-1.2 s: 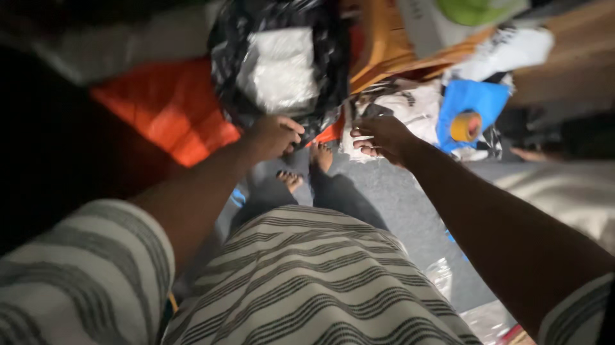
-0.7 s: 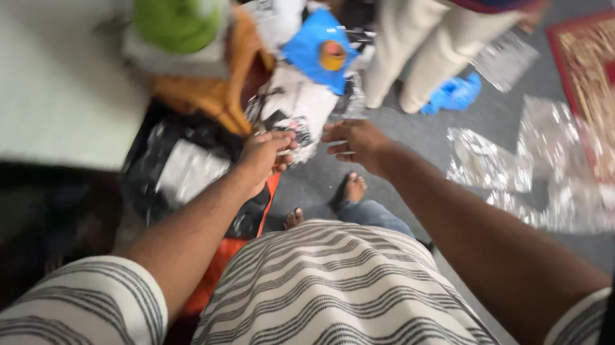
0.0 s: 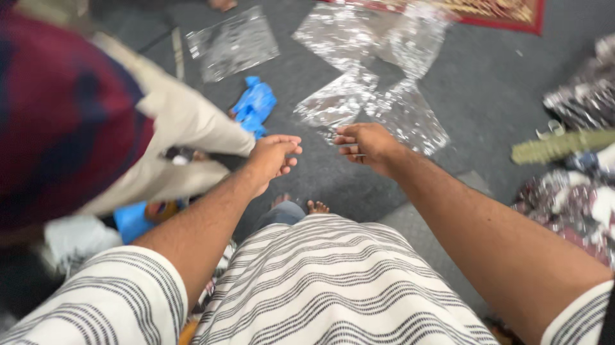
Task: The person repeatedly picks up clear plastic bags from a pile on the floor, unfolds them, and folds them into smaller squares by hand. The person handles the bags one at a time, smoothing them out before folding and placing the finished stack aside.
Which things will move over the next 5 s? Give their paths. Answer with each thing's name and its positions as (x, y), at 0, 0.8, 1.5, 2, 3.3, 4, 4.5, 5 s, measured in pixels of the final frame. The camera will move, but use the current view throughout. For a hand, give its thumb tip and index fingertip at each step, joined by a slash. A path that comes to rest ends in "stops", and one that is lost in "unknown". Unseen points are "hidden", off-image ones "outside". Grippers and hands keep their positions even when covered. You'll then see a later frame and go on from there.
left hand: (293, 146)/(299, 143) (513, 34)/(513, 42) outside outside outside outside outside outside
right hand: (342, 131)/(337, 135) (536, 58)/(522, 60) outside outside outside outside outside outside

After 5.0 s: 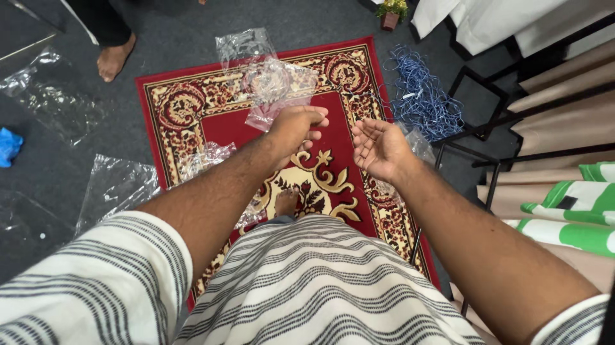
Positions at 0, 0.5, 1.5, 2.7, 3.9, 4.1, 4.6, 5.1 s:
clear plastic bag: (415, 151) (415, 151) (415, 151) (415, 151) (388, 162) (387, 161) (405, 103) (431, 24)
left hand: (319, 118)/(324, 116) (310, 89)/(315, 88) (393, 70)/(395, 69) (378, 25)/(381, 28) (385, 141)/(384, 148) (392, 145)/(391, 151) (396, 108)/(397, 83) outside
right hand: (366, 121)/(359, 125) (363, 103)/(357, 107) (434, 94)/(427, 97) (409, 90)/(402, 93) (362, 166)/(363, 166) (368, 165)/(372, 167) (421, 92)/(414, 91) outside

